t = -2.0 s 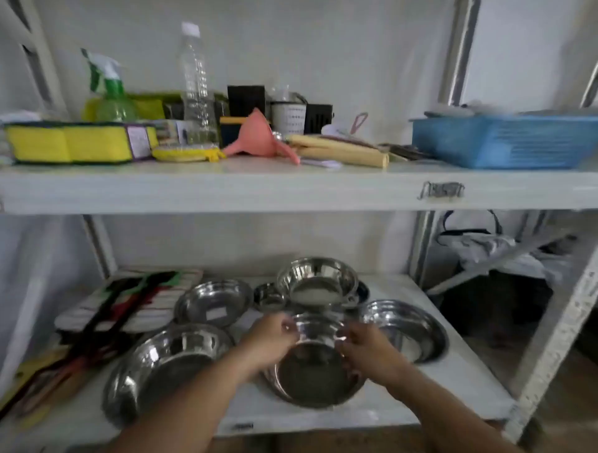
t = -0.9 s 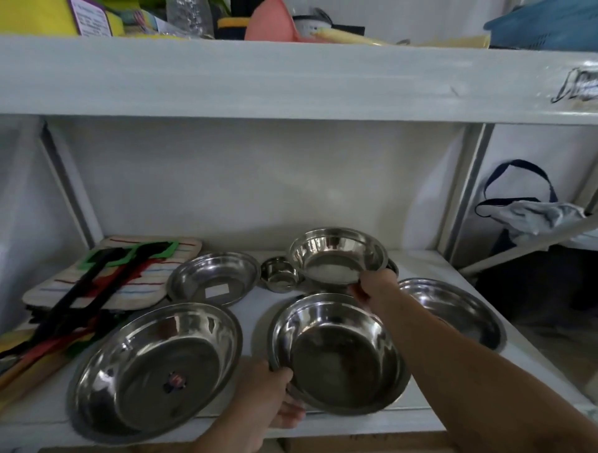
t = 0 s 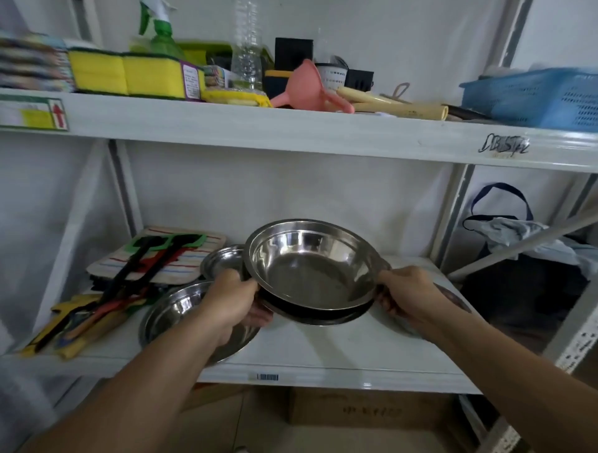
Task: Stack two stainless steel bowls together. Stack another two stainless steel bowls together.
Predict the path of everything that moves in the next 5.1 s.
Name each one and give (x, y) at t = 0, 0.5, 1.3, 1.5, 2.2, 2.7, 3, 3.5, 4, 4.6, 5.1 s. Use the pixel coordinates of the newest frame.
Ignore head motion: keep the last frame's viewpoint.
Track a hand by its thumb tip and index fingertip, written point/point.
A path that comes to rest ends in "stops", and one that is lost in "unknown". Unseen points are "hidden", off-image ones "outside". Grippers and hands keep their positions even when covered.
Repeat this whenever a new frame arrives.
deep shiny steel bowl: (313, 265) (218, 248) (194, 319) stops
shallow steel bowl with white label: (222, 262) (222, 262) (222, 262) (222, 262) (277, 269) (232, 253) (254, 230) (314, 261) (362, 332) hidden hidden
shallow steel bowl: (448, 304) (448, 304) (448, 304) (448, 304) (480, 339) (429, 306) (435, 297) (384, 251) (368, 277) (331, 298) (315, 323)
left hand: (257, 280)/(264, 291) (148, 241)/(171, 252) (149, 334)/(148, 340) (166, 293)/(156, 294) (251, 272)/(244, 273) (206, 259)/(203, 257) (230, 241)/(226, 239) (309, 279)/(316, 277) (321, 305)/(324, 302) (282, 299)/(283, 302) (267, 328)/(266, 328)
right hand: (377, 282)/(374, 292) (280, 273)/(279, 275) (244, 320)/(245, 329) (267, 311)/(272, 324) (457, 350)/(453, 354) (412, 328)/(413, 326) (424, 325)/(421, 323) (425, 303)/(415, 306) (419, 320)/(428, 320) (379, 323)/(377, 321) (357, 336)/(357, 334)

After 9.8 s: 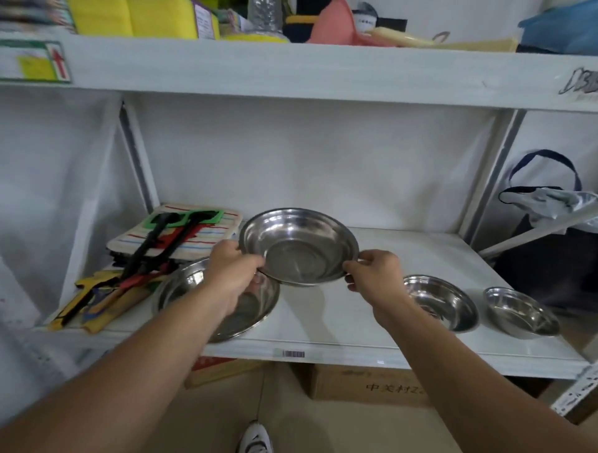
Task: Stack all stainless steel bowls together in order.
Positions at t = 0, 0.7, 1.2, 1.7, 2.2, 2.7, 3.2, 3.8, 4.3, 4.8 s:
large steel bowl with round sticker: hidden hidden (210, 333) (258, 323) (350, 322) (373, 309) stops
shallow steel bowl: (298, 246) (212, 289) (214, 295) (260, 283) (351, 287) (413, 287) stops
small steel bowl with red sticker: (441, 303) (441, 303) (441, 303) (441, 303) (441, 303) (441, 303) (441, 304) (418, 246) (340, 289) (333, 308)
smallest steel bowl: (520, 313) (520, 313) (520, 313) (520, 313) (520, 313) (520, 313) (519, 313) (514, 272) (410, 247) (342, 283)
left hand: (259, 262)/(259, 256) (177, 302)/(161, 310) (179, 300)/(158, 301) (210, 295)/(217, 289) (289, 294)/(294, 287) (365, 277)/(362, 269) (426, 315)/(435, 326) (390, 264)/(399, 265) (308, 294)/(313, 296) (296, 295)/(297, 289)
right hand: (348, 268)/(347, 266) (256, 292)/(267, 296) (266, 296)/(282, 289) (316, 298)/(315, 295) (396, 309)/(389, 306) (444, 301)/(435, 303) (550, 333)/(536, 337) (531, 304)/(520, 296) (435, 276)/(422, 272) (371, 291)/(366, 290)

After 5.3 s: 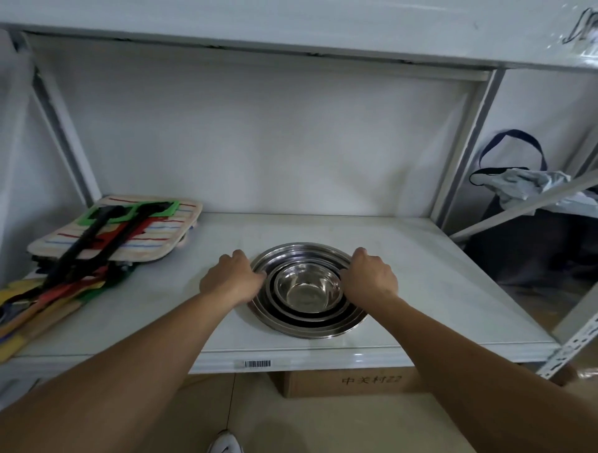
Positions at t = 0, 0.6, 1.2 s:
left hand: (261, 272)/(240, 264) (281, 288)/(261, 278) (280, 288)/(260, 281)
right hand: (352, 272)/(358, 265) (337, 282)/(353, 277) (340, 284)/(353, 273)

